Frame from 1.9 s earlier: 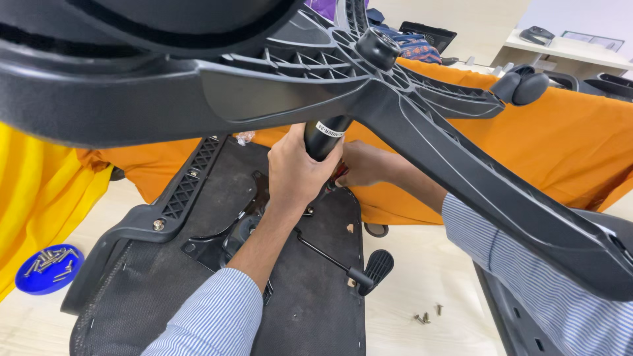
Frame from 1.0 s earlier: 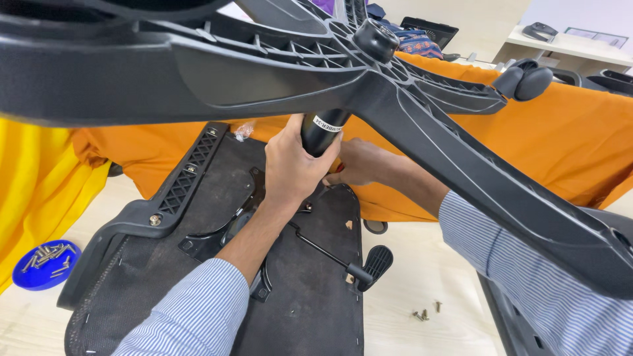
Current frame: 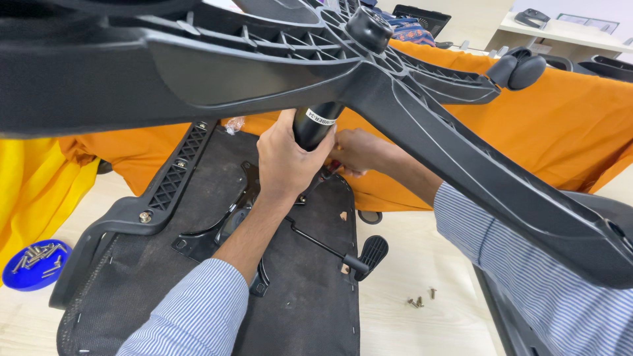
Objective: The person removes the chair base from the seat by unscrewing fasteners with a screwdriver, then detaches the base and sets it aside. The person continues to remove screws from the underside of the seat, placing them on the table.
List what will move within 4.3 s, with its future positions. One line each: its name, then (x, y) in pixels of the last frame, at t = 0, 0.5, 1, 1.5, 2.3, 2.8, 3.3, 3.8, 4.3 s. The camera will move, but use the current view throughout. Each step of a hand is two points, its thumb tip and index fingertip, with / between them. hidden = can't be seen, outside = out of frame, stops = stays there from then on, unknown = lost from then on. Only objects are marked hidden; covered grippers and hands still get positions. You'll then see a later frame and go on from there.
red-handled screwdriver: (333, 166) (330, 162) (326, 169) (335, 161) (325, 172) (324, 172) (321, 172) (318, 171) (326, 169)
black five-legged chair base with gas cylinder: (353, 78) (357, 78) (358, 76) (356, 75) (350, 72) (342, 68) stops
left hand: (335, 126)/(313, 105) (336, 126)/(314, 109) (336, 125)/(314, 105) (335, 124)/(310, 98) (333, 127)/(313, 117) stops
right hand: (328, 153)/(335, 163) (332, 173)/(322, 153) (321, 160)/(320, 156) (329, 174)/(330, 162) (322, 165)/(344, 177) (327, 182)/(317, 169) (322, 168)/(324, 161) (311, 165)/(318, 155) (323, 176)/(328, 162)

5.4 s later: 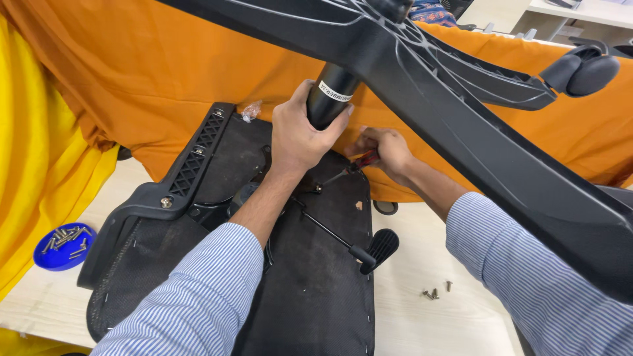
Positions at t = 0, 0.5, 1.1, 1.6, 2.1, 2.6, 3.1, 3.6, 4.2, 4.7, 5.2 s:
red-handled screwdriver: (357, 164) (352, 163) (347, 160) (343, 153) (345, 157) (345, 150) (339, 160) (340, 163) (336, 154) (345, 155) (351, 162)
right hand: (363, 124)/(366, 139) (346, 155)/(364, 168) (347, 154)/(357, 152) (345, 161)/(341, 155) (341, 150)/(355, 155) (344, 160)/(349, 144) (337, 154)/(339, 141) (340, 163)/(350, 146) (339, 163)/(331, 142) (348, 163)/(342, 153) (346, 151)/(358, 149)

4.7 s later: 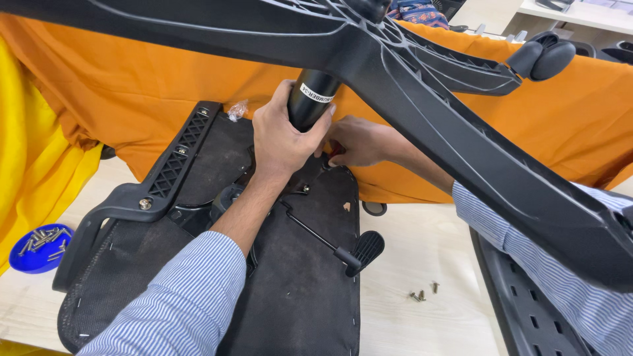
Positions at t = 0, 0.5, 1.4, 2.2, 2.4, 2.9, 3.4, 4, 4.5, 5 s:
red-handled screwdriver: (330, 157) (336, 164) (339, 167) (336, 165) (330, 160) (339, 166) (332, 163) (335, 164) (332, 165) (335, 161)
right hand: (333, 165)/(328, 155) (332, 153)/(344, 151) (345, 152)/(344, 156) (334, 161)/(354, 169) (329, 161)/(348, 155) (330, 176)/(345, 165) (330, 160)/(348, 164) (336, 168)/(350, 155) (329, 161)/(355, 166) (336, 174)/(336, 158)

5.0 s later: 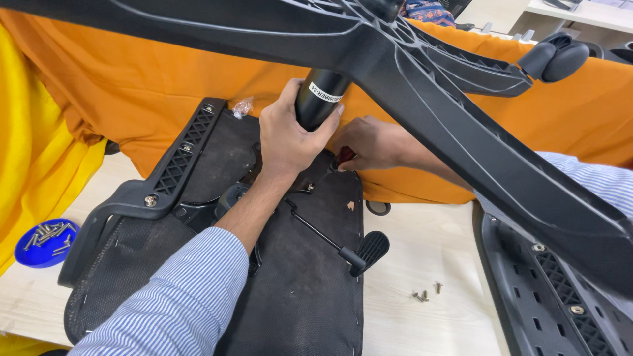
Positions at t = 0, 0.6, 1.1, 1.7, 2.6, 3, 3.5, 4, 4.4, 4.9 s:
red-handled screwdriver: (341, 159) (344, 169) (334, 158) (332, 156) (332, 155) (336, 155) (340, 163) (343, 189) (345, 179) (348, 166)
black five-legged chair base with gas cylinder: (359, 46) (362, 52) (363, 51) (367, 49) (367, 48) (367, 47) (381, 36) (406, 57) stops
left hand: (339, 107)/(320, 95) (341, 110)/(319, 96) (340, 110)/(319, 93) (341, 109)/(321, 92) (343, 109)/(320, 91) (341, 111)/(323, 97) (345, 110)/(307, 84) (320, 149)/(294, 132) (307, 154)/(294, 152) (307, 152)/(285, 154)
right hand: (342, 172)/(343, 156) (340, 162)/(364, 175) (335, 172)/(341, 156) (330, 152)/(334, 141) (329, 153)/(339, 147) (338, 168)/(340, 155) (338, 160)/(349, 153) (345, 189)/(356, 171) (344, 169)/(359, 168) (356, 173)/(345, 166)

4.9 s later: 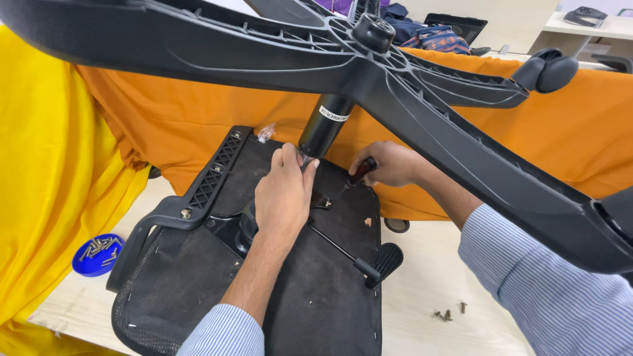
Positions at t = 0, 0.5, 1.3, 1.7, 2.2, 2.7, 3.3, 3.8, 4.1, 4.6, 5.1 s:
red-handled screwdriver: (356, 176) (350, 178) (358, 183) (364, 189) (356, 177) (358, 180) (351, 179) (347, 182) (348, 183) (357, 182) (352, 180)
black five-legged chair base with gas cylinder: (358, 79) (358, 79) (358, 79) (358, 79) (358, 79) (358, 79) (358, 79) (362, 78) (370, 81) stops
left hand: (315, 162)/(296, 165) (335, 185)/(317, 201) (332, 253)/(325, 242) (347, 247)/(351, 253) (324, 202)/(327, 194) (338, 203)/(334, 196) (334, 175)/(300, 145) (328, 152)/(318, 162) (332, 158)/(325, 165) (330, 158)/(324, 166) (328, 162)/(317, 165)
right hand: (364, 182)/(354, 177) (351, 174)/(352, 171) (358, 177)/(362, 170) (368, 182)/(372, 182) (362, 184)/(354, 178) (356, 172)/(359, 169) (345, 182)/(353, 179) (345, 181)/(352, 182) (354, 188)/(345, 182) (356, 174)/(373, 186) (350, 183)/(347, 169)

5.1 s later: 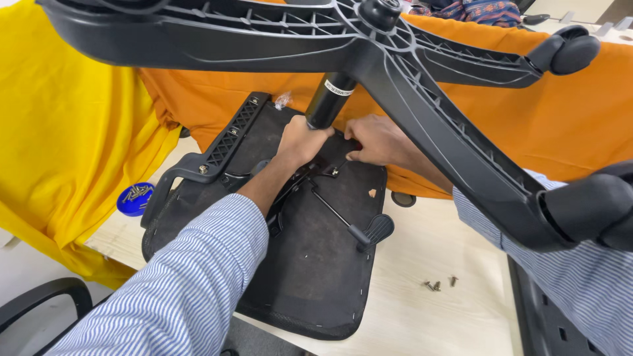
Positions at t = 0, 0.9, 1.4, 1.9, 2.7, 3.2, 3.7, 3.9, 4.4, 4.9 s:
red-handled screwdriver: (354, 150) (354, 158) (345, 152) (357, 138) (359, 144) (358, 143) (354, 145) (368, 154) (404, 235) (397, 240)
black five-legged chair base with gas cylinder: (365, 54) (359, 52) (357, 44) stops
right hand: (352, 153)/(350, 140) (362, 158)/(369, 154) (362, 161)/(347, 155) (354, 142)/(360, 127) (357, 150)/(381, 138) (369, 152)/(358, 150) (361, 141)/(364, 141) (380, 163)/(371, 158) (401, 228)/(406, 222) (332, 164)/(337, 170)

